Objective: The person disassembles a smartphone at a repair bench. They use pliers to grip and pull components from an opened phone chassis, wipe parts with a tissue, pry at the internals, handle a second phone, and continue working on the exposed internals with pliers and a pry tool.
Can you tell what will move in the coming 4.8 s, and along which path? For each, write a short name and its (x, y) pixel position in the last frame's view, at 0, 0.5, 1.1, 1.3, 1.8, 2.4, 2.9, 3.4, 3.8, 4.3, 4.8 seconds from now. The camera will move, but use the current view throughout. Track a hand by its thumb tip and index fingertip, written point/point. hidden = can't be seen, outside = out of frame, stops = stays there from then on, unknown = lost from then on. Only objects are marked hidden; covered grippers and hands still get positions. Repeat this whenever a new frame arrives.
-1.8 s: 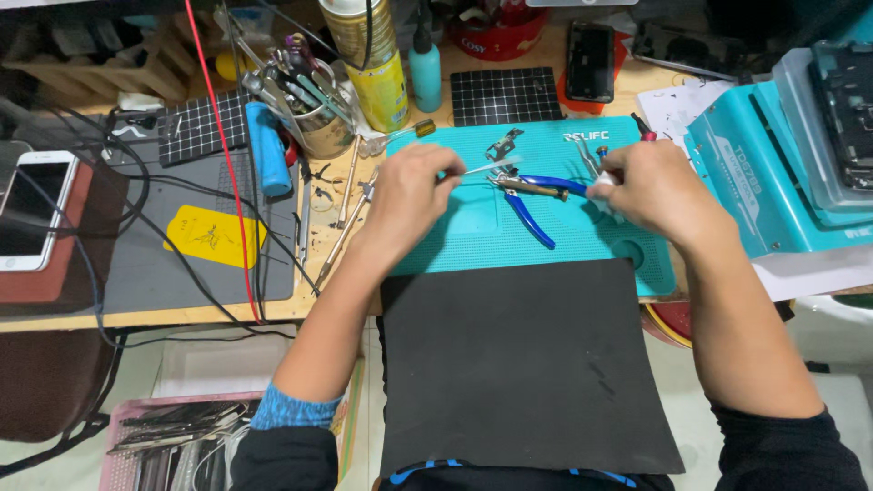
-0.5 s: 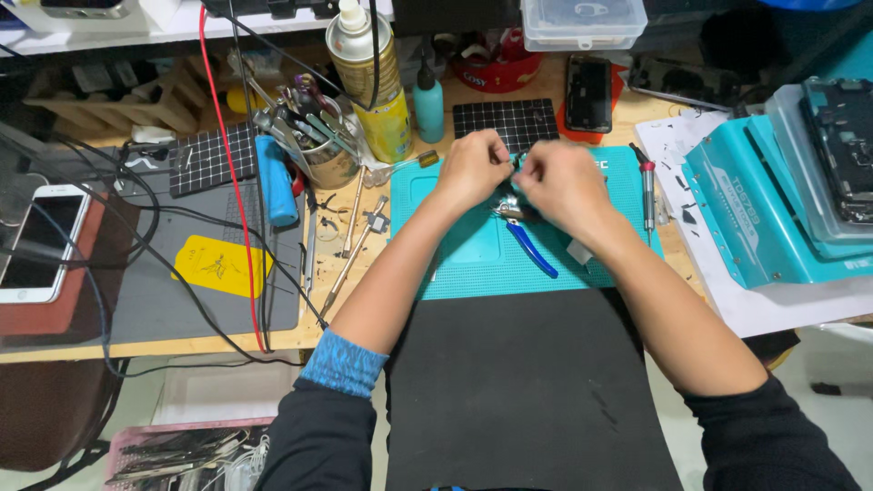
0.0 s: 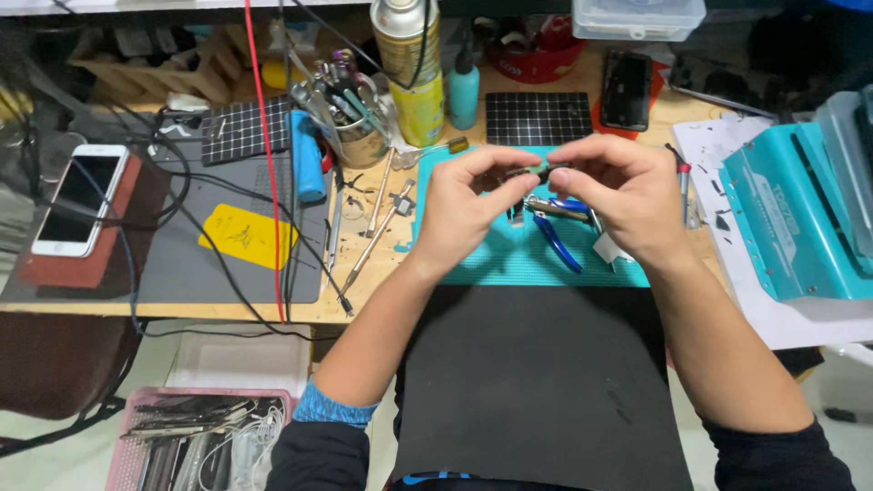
opened lavender phone chassis: (723, 86) (723, 86) (723, 86) (723, 86) (723, 86) (723, 86) (723, 86) (723, 86) (750, 103) (700, 85) (538, 146)
small black flex cable: (536, 170) (536, 200) (529, 216) (534, 202) (529, 194) (523, 204) (526, 202) (559, 179) (556, 167) (505, 155) (486, 154)
left hand: (531, 181)/(534, 163) (532, 207)/(528, 190) (532, 219)/(522, 205) (531, 216)/(522, 189) (520, 210)/(520, 197) (515, 212)/(515, 205) (511, 202)/(512, 201) (557, 157)/(555, 152) (540, 147)/(543, 143) (483, 140)/(489, 134) (501, 127)/(523, 150)
right hand: (562, 176)/(558, 153) (558, 203)/(554, 188) (554, 222)/(555, 202) (563, 203)/(564, 190) (550, 199)/(550, 191) (537, 210)/(534, 204) (532, 219)/(532, 207) (597, 169)/(609, 163) (697, 76)/(701, 73) (668, 75)/(676, 65) (565, 198)/(564, 186)

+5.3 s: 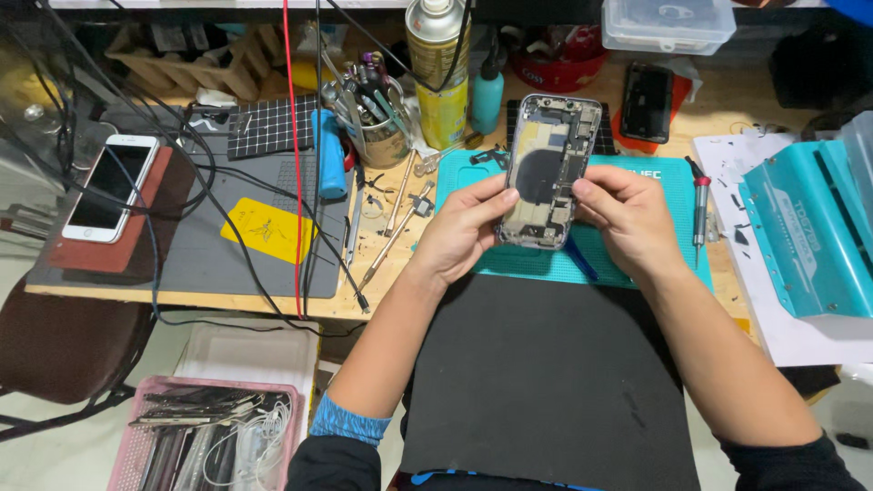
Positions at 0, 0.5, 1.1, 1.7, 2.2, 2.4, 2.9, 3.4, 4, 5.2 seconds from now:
opened lavender phone chassis: (550, 172) (535, 183) (498, 169) (506, 168) (513, 156) (530, 153) (555, 153) (555, 157) (552, 156) (574, 195)
black foam sheet: (548, 381) (548, 381) (548, 381) (548, 381) (548, 381) (548, 381) (548, 381) (548, 381) (548, 381) (551, 429)
left hand: (511, 192)/(532, 177) (523, 200)/(510, 146) (460, 135)/(553, 149) (470, 128)/(560, 133) (495, 143)/(543, 119) (551, 174)/(512, 100) (515, 146)/(523, 112) (514, 144)/(527, 113) (517, 145)/(524, 113) (541, 176)/(548, 147)
right hand: (580, 185)/(568, 177) (567, 193)/(561, 183) (593, 182)/(579, 178) (607, 187)/(600, 178) (561, 241)/(562, 197) (564, 226)/(553, 190) (615, 202)/(574, 203) (618, 201)/(575, 208) (551, 253)/(541, 243) (520, 333)/(526, 324)

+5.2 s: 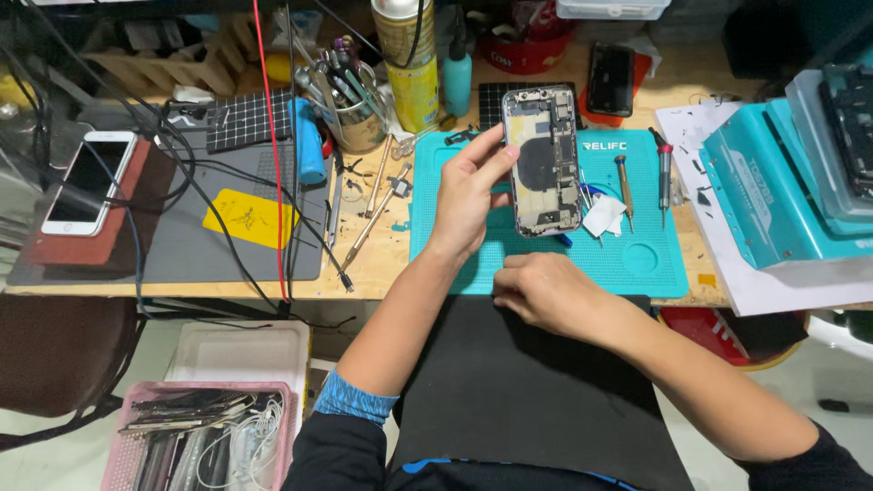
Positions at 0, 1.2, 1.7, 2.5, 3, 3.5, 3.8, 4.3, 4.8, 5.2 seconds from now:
opened lavender phone chassis: (543, 160) (543, 160) (549, 161) (539, 170) (537, 176) (528, 185) (520, 178) (523, 178) (521, 176) (535, 145)
black foam sheet: (535, 382) (532, 379) (535, 380) (531, 362) stops
left hand: (513, 148)/(518, 122) (514, 148)/(521, 123) (520, 151)/(526, 125) (503, 156)/(516, 131) (506, 160)/(516, 132) (484, 154)/(539, 153) (477, 149)/(528, 146) (483, 152)/(529, 151) (483, 148)/(530, 148) (515, 153)/(502, 117)
right hand: (503, 303)/(508, 294) (571, 305)/(570, 292) (575, 305)/(562, 281) (608, 154)/(591, 156) (581, 148)/(561, 147) (564, 154)/(547, 157) (559, 158)/(538, 168) (558, 164)/(537, 169) (557, 163)/(537, 167) (564, 153)/(556, 141)

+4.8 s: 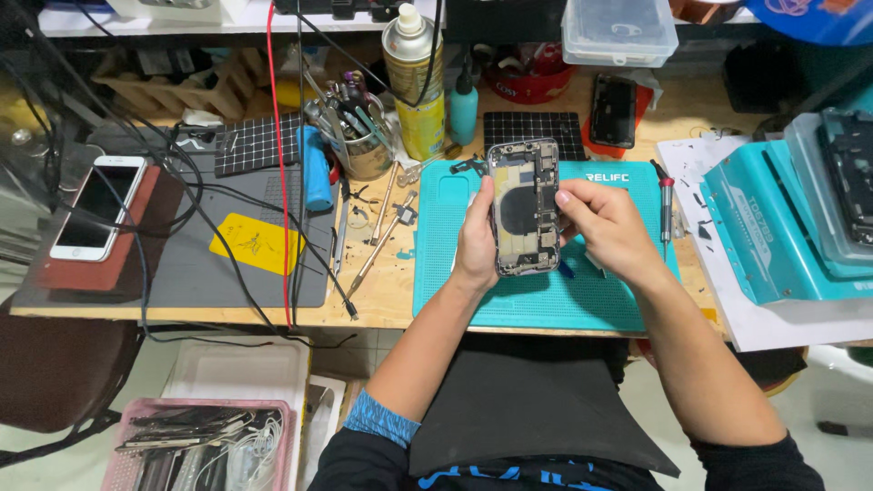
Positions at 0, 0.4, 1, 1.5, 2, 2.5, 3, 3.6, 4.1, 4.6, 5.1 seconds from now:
opened lavender phone chassis: (524, 207) (538, 179) (486, 175) (506, 165) (519, 186) (537, 205) (540, 213) (540, 219) (524, 225) (524, 225) (540, 217)
blue-handled pliers: (566, 267) (566, 267) (566, 267) (547, 231) (595, 200) (642, 193) stops
thick brass screwdriver: hidden hidden (554, 220) (540, 219) (579, 194) (606, 200) (606, 200) (606, 200) (606, 200) (604, 188) (618, 138)
slim gold screwdriver with black cap: (624, 215) (624, 215) (624, 215) (624, 215) (649, 187) hidden hidden (671, 224) stops
metal tweezers: (584, 221) (584, 221) (584, 221) (597, 247) (607, 268) (603, 253) stops
left hand: (487, 179)/(533, 180) (519, 187)/(506, 150) (438, 134)/(523, 127) (533, 151)/(529, 134) (548, 193)/(514, 149) (554, 239)/(527, 165) (550, 246)/(538, 178) (554, 240)/(547, 188) (513, 178)/(508, 157) (466, 144)/(465, 134) (542, 251)/(531, 185)
right hand: (560, 194)/(539, 197) (567, 187)/(559, 174) (581, 191)/(578, 177) (542, 248)/(553, 208) (580, 225)/(597, 208) (630, 204)/(645, 206) (671, 202)/(685, 197) (688, 194)/(684, 189) (622, 196)/(631, 196) (596, 203)/(616, 208) (610, 162)/(620, 157)

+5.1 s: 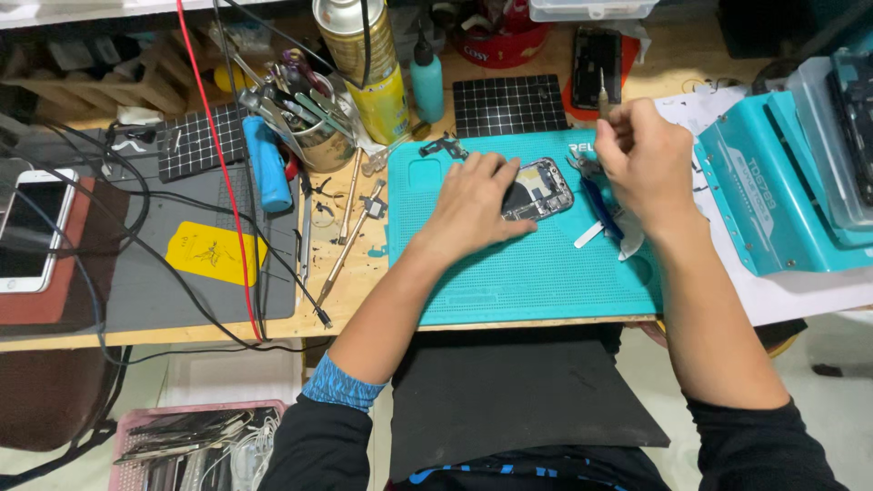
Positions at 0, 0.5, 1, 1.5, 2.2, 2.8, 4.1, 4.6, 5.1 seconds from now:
opened lavender phone chassis: (525, 195) (483, 149) (489, 148) (487, 151) (486, 127) (482, 143) (494, 137) (492, 150) (496, 197)
thick brass screwdriver: (604, 104) (576, 140) (567, 157) (552, 183) stops
left hand: (529, 231)/(513, 159) (515, 149)/(461, 97) (477, 127)/(492, 111) (474, 130)/(494, 93) (491, 148)/(487, 88) (497, 141)/(506, 103) (490, 157)/(498, 98) (500, 153)/(505, 130) (500, 172)/(479, 122)
right hand: (597, 128)/(608, 122) (553, 143)/(555, 116) (541, 146)/(539, 140) (562, 149)/(557, 149) (608, 110)/(592, 138) (591, 114)/(578, 135) (605, 117)/(594, 138) (592, 115)/(585, 140) (584, 111)/(567, 128)

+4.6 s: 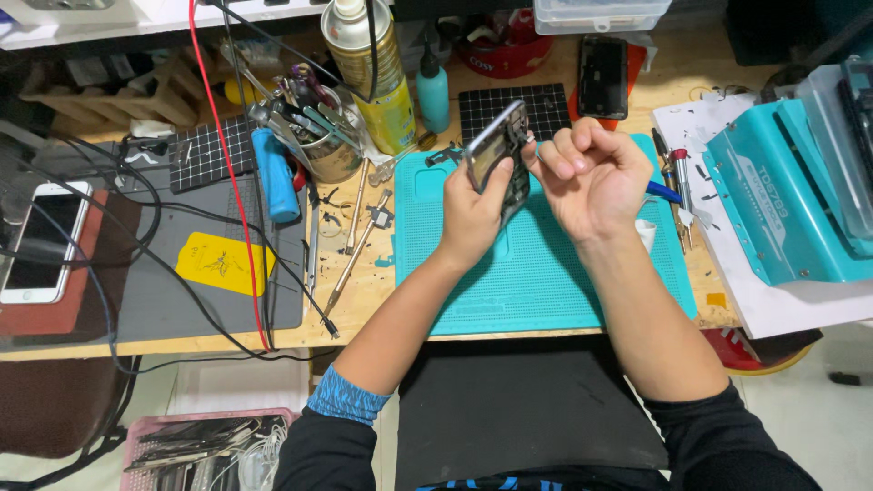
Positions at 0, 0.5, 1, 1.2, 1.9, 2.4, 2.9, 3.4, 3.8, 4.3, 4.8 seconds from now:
opened lavender phone chassis: (498, 161) (503, 207) (503, 235) (502, 229) stops
black foam sheet: (524, 409) (524, 409) (524, 409) (526, 407) (533, 333) (533, 402) (540, 412) (539, 413) (541, 412) stops
left hand: (506, 162)/(511, 140) (506, 181)/(485, 131) (508, 168)/(497, 149) (521, 168)/(513, 153) (495, 252)/(528, 226) (479, 331)/(483, 315) (444, 355)/(460, 337) (454, 366)/(437, 349) (464, 345)/(454, 334) (511, 213)/(488, 190) (486, 436)/(534, 337)
right hand: (599, 124)/(592, 149) (591, 120)/(574, 137) (517, 217)/(524, 213) (535, 423)/(528, 375) (550, 246)/(534, 244) (521, 327)/(523, 316) (537, 340)/(551, 330) (548, 347)/(570, 338) (550, 341)/(558, 329) (535, 201)/(542, 198) (621, 455)/(583, 323)

